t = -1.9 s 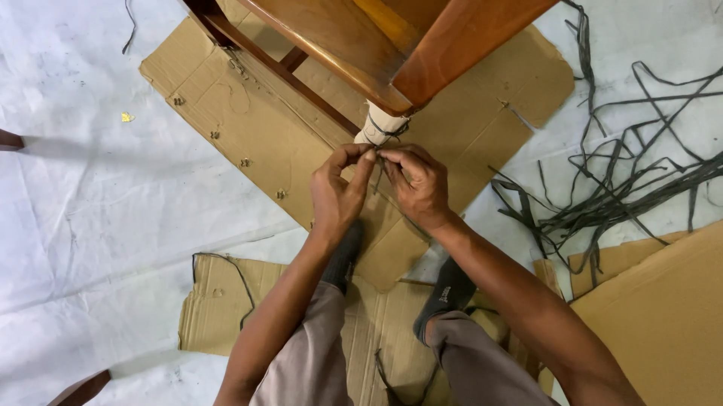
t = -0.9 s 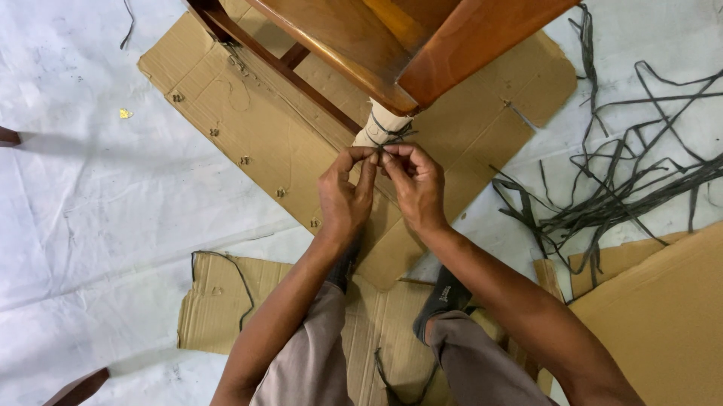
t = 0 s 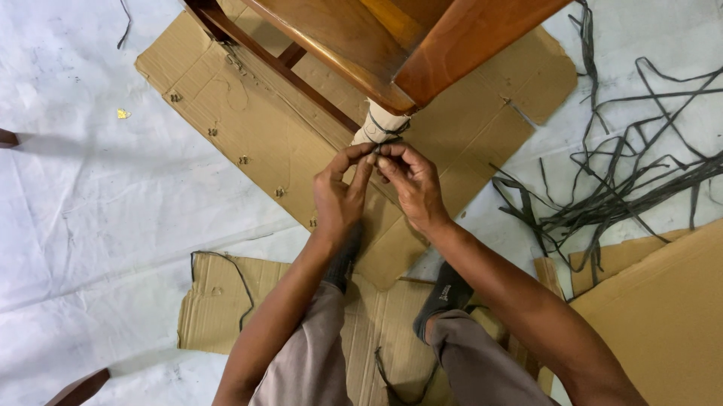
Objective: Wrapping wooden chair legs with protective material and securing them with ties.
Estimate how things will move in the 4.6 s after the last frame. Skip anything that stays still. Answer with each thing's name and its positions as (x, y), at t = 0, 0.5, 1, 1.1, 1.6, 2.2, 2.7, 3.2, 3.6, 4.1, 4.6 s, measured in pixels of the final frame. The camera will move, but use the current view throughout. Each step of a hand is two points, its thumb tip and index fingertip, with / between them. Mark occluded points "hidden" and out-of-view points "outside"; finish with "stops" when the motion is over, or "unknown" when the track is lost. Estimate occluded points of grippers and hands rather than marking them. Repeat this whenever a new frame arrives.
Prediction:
black tie strip: hidden hidden hidden hidden hidden hidden (523, 195) (523, 201) (533, 199) (453, 177) (430, 144)
left hand: (370, 158)/(367, 147) (369, 145)/(366, 145) (364, 136)/(366, 139) (364, 137)/(368, 141) (379, 153)/(379, 156) (387, 172)/(381, 177) (426, 235)/(423, 234) (443, 262)/(446, 257) (446, 263)/(448, 257) (436, 228)/(438, 215) (347, 155)/(341, 150)
right hand: (382, 160)/(378, 155) (387, 159)/(386, 154) (393, 167)/(394, 170) (391, 173)/(392, 177) (386, 179)/(387, 181) (397, 205)/(396, 203) (429, 219)/(435, 219) (526, 223)/(528, 218) (533, 230)/(536, 217) (466, 204)/(466, 201) (432, 145)/(426, 131)

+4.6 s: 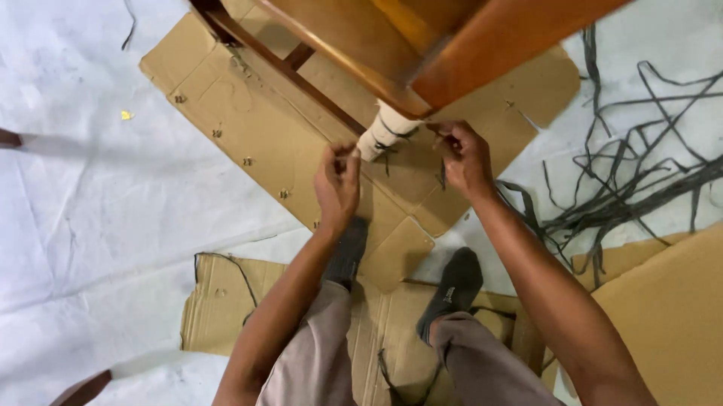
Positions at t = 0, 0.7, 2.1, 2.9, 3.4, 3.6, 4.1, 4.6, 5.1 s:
black tie strip: (438, 141) (414, 135) (374, 183) (367, 183) (372, 178) (373, 176) (370, 180) (360, 169) (363, 161)
left hand: (355, 151)/(349, 146) (356, 136)/(353, 130) (375, 184)/(373, 186) (376, 186)/(361, 182) (370, 186)/(371, 185) (370, 185)/(367, 187) (373, 205)/(371, 200) (349, 170)/(351, 173) (352, 156)/(367, 165)
right hand: (438, 142)/(433, 128) (417, 130)/(417, 122) (383, 183)/(389, 184) (376, 171)/(376, 175) (379, 175)/(380, 175) (383, 174)/(383, 171) (387, 170)/(381, 161) (378, 173)/(379, 170) (376, 164)/(379, 165)

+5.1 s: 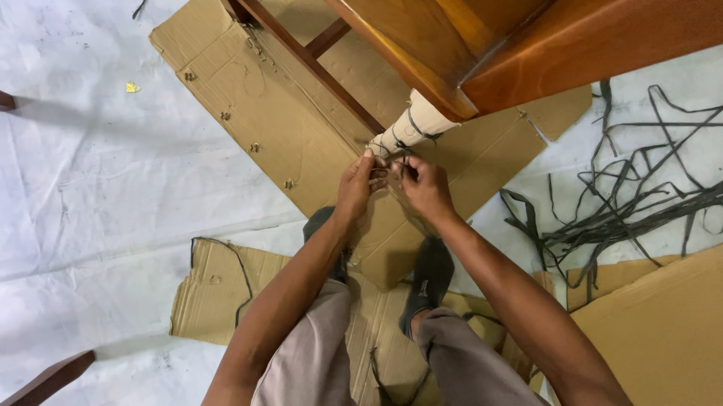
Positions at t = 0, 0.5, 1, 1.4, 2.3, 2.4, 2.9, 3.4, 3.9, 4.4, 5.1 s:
black tie strip: (382, 160) (380, 164) (381, 148) (380, 147) (384, 169) (382, 165) (365, 163) (380, 153) (384, 154) stops
left hand: (368, 153)/(382, 164) (378, 178)/(376, 173) (362, 161)/(352, 171) (360, 157)/(351, 166) (380, 186)/(370, 191) (380, 180)/(373, 181) (382, 154)/(381, 157) (380, 152)/(381, 153) (380, 156)/(384, 160) (379, 163)/(381, 159) (367, 141)/(368, 142)
right hand: (394, 164)/(395, 166) (394, 176)/(392, 168) (410, 157)/(417, 154) (414, 156)/(419, 152) (396, 169)/(388, 157) (396, 166)/(389, 154) (393, 167)/(393, 162) (394, 165)/(393, 164) (392, 164)/(392, 159) (388, 171)/(387, 164) (410, 163)/(413, 160)

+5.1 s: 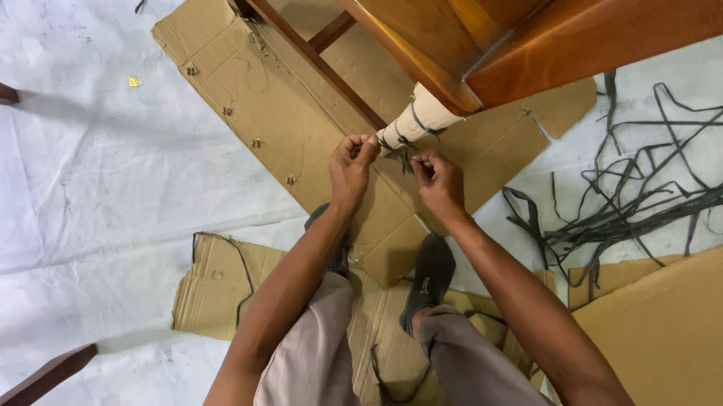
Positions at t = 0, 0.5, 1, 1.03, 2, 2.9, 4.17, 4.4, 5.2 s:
black tie strip: (393, 152) (394, 155) (405, 175) stops
black tie strip: (555, 198) (555, 198) (555, 198) (555, 198) (555, 198) (555, 198) (555, 198) (555, 198) (569, 221)
left hand: (371, 139)/(372, 140) (374, 145)/(373, 136) (352, 230)/(356, 224) (348, 233)/(351, 227) (226, 371)/(239, 354) (275, 323)/(284, 237) (498, 291)/(498, 278) (488, 309)/(490, 293) (456, 284)/(461, 266)
right hand: (414, 162)/(416, 159) (413, 180)/(417, 178) (421, 239)/(424, 234) (422, 242)/(424, 237) (448, 277)/(443, 268) (718, 280)/(702, 249) (584, 305)/(587, 291) (566, 321)/(568, 308) (567, 264)/(566, 251)

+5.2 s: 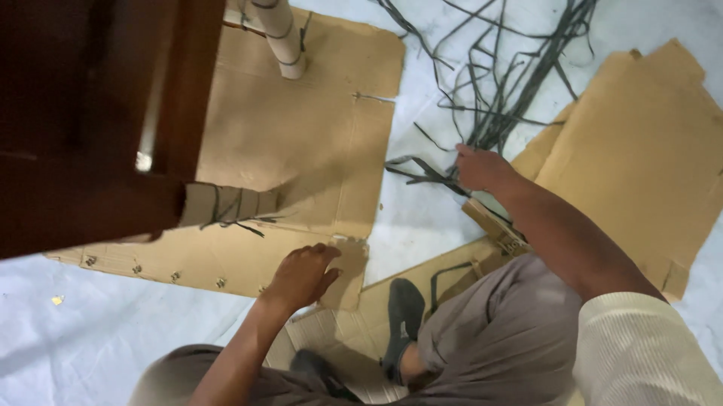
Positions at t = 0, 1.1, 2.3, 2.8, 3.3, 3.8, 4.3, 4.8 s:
wooden chair: (102, 124) (102, 124) (54, 143) (67, 147) (81, 142) (108, 147) (98, 162) (98, 165)
black tie strip: (438, 143) (277, 186) (132, 229) (40, 128) (37, 115) (102, 87) (290, 118) (317, 149)
left hand: (337, 273)/(336, 256) (120, 246)/(121, 234) outside outside outside outside outside/(7, 252) (266, 203)/(258, 197)
right hand: (464, 177)/(461, 166) (276, 167)/(275, 166) (60, 325)/(52, 236) (72, 287)/(63, 167) (110, 274)/(86, 157) (202, 218)/(150, 111) (277, 121)/(252, 102) (313, 152)/(323, 156)

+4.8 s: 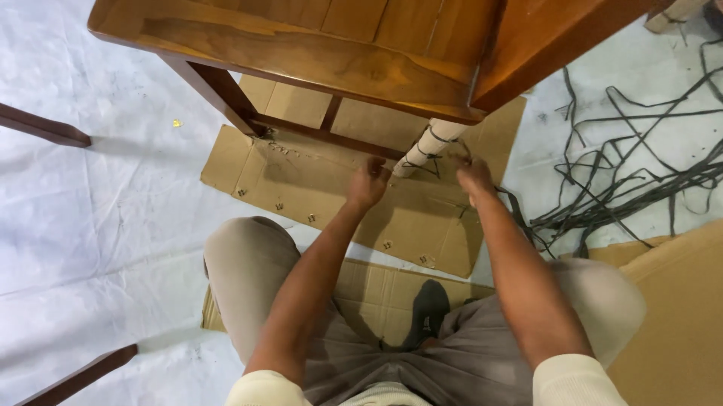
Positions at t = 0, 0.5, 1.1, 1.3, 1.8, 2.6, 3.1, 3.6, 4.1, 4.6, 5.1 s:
black tie strip: (464, 152) (432, 171) (435, 189) (434, 190) (390, 177) (405, 182) (404, 186) (404, 177) (406, 193) (413, 192) (406, 200)
left hand: (389, 169)/(383, 161) (386, 174)/(379, 159) (390, 175)/(392, 171) (389, 178)/(393, 172) (383, 178)/(379, 175) (393, 185)/(395, 167) (392, 186)/(397, 170) (394, 179)/(397, 167) (407, 185)/(405, 188) (406, 189)/(408, 189) (405, 194)/(406, 195)
right hand: (453, 154)/(454, 162) (436, 147)/(434, 149) (433, 164)/(434, 149) (432, 167)/(433, 153) (440, 171)/(440, 172) (410, 199)/(408, 196) (410, 200)/(409, 197) (418, 190)/(420, 190) (408, 200)/(406, 200) (427, 192)/(428, 193) (403, 210)/(403, 211)

